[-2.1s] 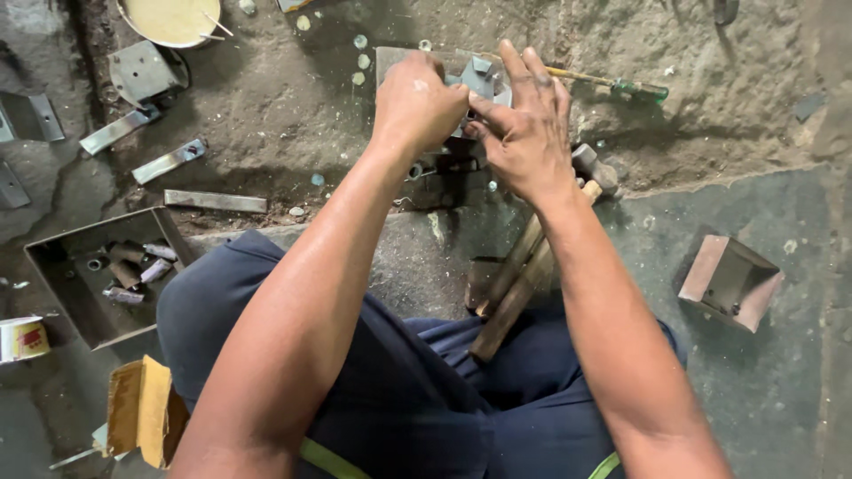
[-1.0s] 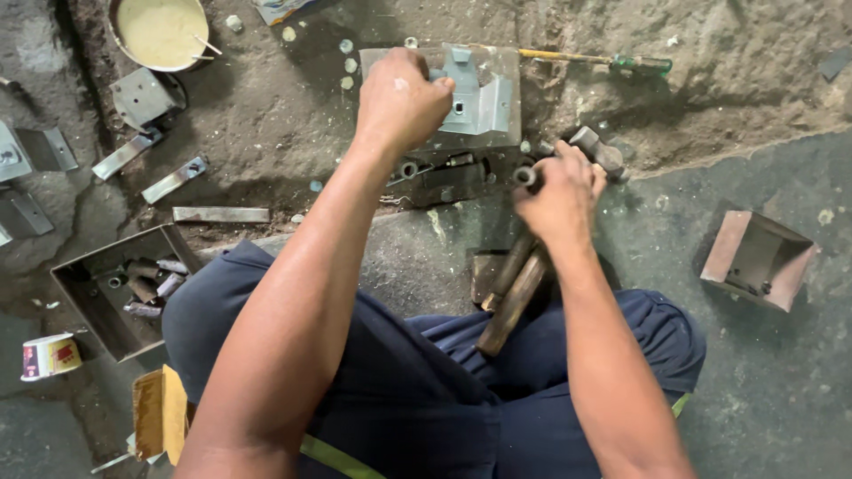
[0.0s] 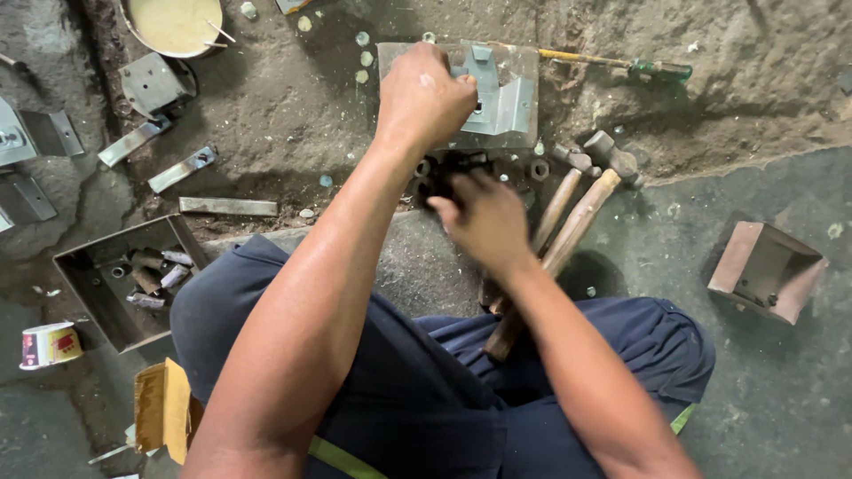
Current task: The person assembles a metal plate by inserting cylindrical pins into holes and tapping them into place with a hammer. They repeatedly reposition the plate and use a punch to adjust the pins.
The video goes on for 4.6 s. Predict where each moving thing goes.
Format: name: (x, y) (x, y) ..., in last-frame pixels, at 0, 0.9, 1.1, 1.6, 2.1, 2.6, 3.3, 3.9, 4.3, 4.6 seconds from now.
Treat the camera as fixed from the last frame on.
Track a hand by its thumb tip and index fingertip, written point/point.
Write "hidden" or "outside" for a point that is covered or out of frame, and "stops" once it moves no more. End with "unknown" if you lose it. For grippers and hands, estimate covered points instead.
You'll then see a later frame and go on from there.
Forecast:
bent silver metal plate: (490, 97) (484, 93) (485, 93) (483, 83) (481, 82) (493, 90) (494, 86) (485, 82) (490, 82) (491, 77)
thick hollow steel cylinder: hidden (560, 130) (566, 78) (490, 93) stops
large ball-peen hammer: (564, 242) (564, 242) (564, 242) (564, 242) (564, 242) (564, 242) (639, 259) (558, 202) (605, 192) (587, 217)
left hand: (468, 77)/(444, 77) (464, 73)/(442, 77) (464, 77)/(444, 84) (464, 73)/(443, 80) (466, 72)/(443, 79) (467, 74)/(444, 76) (467, 69)/(443, 62) (468, 64)/(444, 52) (464, 66)/(444, 62) (464, 63)/(446, 63)
right hand: (435, 202)/(460, 186) (544, 129)/(567, 109) (573, 89)/(576, 60) (497, 110)/(503, 37) (493, 115)/(497, 33) (515, 130)/(573, 41) (618, 244)/(634, 218) (533, 232)/(555, 156) (569, 240)/(611, 174) (565, 239)/(604, 175)

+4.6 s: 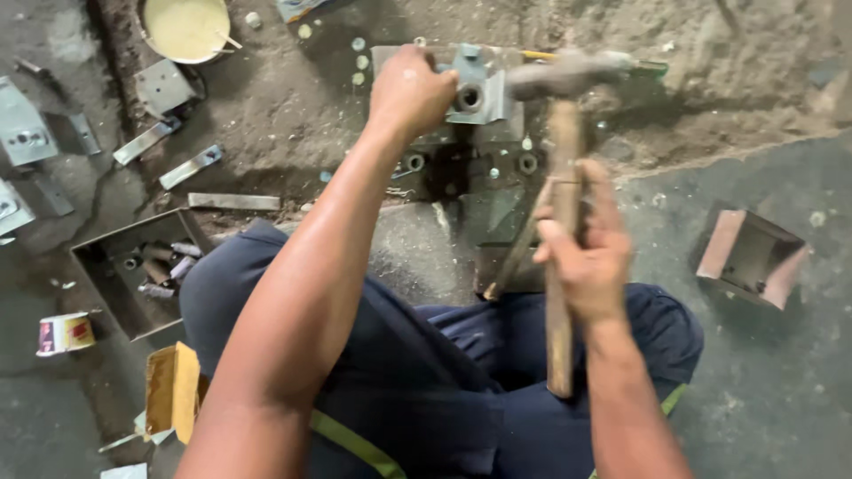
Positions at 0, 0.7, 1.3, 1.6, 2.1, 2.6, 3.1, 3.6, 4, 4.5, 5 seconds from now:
bent silver metal plate: (474, 92) (479, 99) (480, 97) (481, 97) (477, 100) (488, 94) (494, 92) (480, 94) (491, 90) (497, 111) (516, 110)
thick hollow steel cylinder: (469, 97) (469, 97) (480, 230) stops
large ball-peen hammer: (564, 206) (582, 239) (582, 239) (582, 239) (582, 239) (582, 239) (582, 239) (582, 239) (582, 239) (582, 239) (588, 243)
steel punch with mushroomed head: (456, 178) (456, 178) (456, 178) (456, 178) (456, 178) hidden hidden hidden (476, 129) (502, 75) (511, 80)
left hand: (449, 80)/(434, 82) (460, 78)/(438, 76) (456, 78)/(431, 75) (456, 76)/(430, 75) (455, 76)/(438, 70) (428, 159)/(415, 167) (458, 188)/(452, 194) (458, 202)/(457, 193) (490, 161)/(493, 130) (493, 97)/(496, 58) (504, 108)/(508, 79)
right hand: (547, 229)/(577, 169) (477, 133)/(490, 83) (477, 251)/(481, 222) (474, 245)/(483, 214) (523, 125)/(507, 138) (509, 118)/(502, 129) (512, 118)/(504, 130) (504, 118)/(496, 126) (505, 119)/(497, 127) (500, 119)/(494, 130) (570, 150)/(581, 133)

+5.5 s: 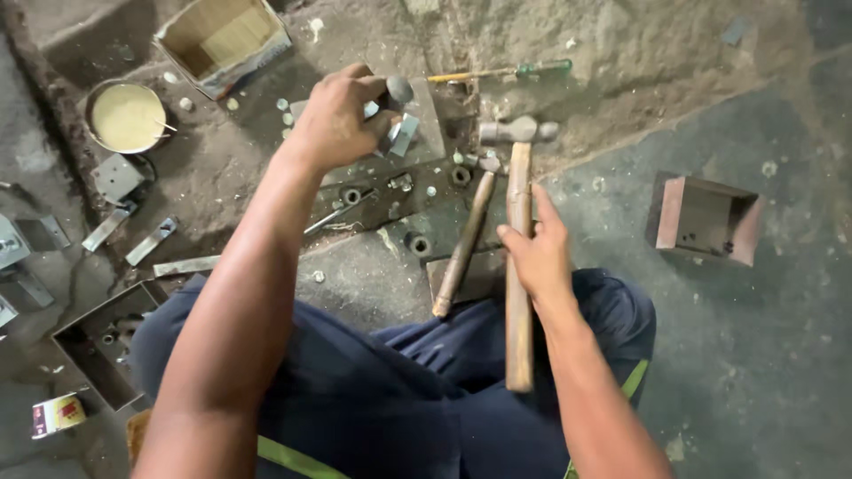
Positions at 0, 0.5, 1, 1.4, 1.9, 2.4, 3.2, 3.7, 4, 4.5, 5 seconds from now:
large ball-peen hammer: (519, 234) (495, 207) (507, 256) (506, 238) (506, 238) (506, 238) (506, 238) (493, 227) (506, 225) (692, 212) (515, 211)
steel punch with mushroomed head: (391, 96) (398, 108) (368, 73) (364, 64) (376, 78) (375, 83) (373, 85) (376, 97) stops
left hand: (395, 117)/(389, 92) (396, 122)/(392, 92) (379, 67)/(350, 72) (378, 65)/(348, 66) (392, 92)/(362, 78) (389, 97)/(358, 82) (387, 100)/(354, 86) (389, 113)/(361, 102) (387, 116)/(361, 106) (386, 115)/(362, 101) (385, 108)/(363, 96)
right hand: (502, 226)/(526, 184) (474, 221)/(504, 157) (503, 236)/(525, 206) (588, 227)/(578, 215) (451, 134)/(450, 143) (410, 136)/(412, 149) (410, 136)/(411, 150) (499, 166)/(520, 147) (494, 218)/(496, 218) (492, 216)/(497, 172) (507, 245)/(521, 230)

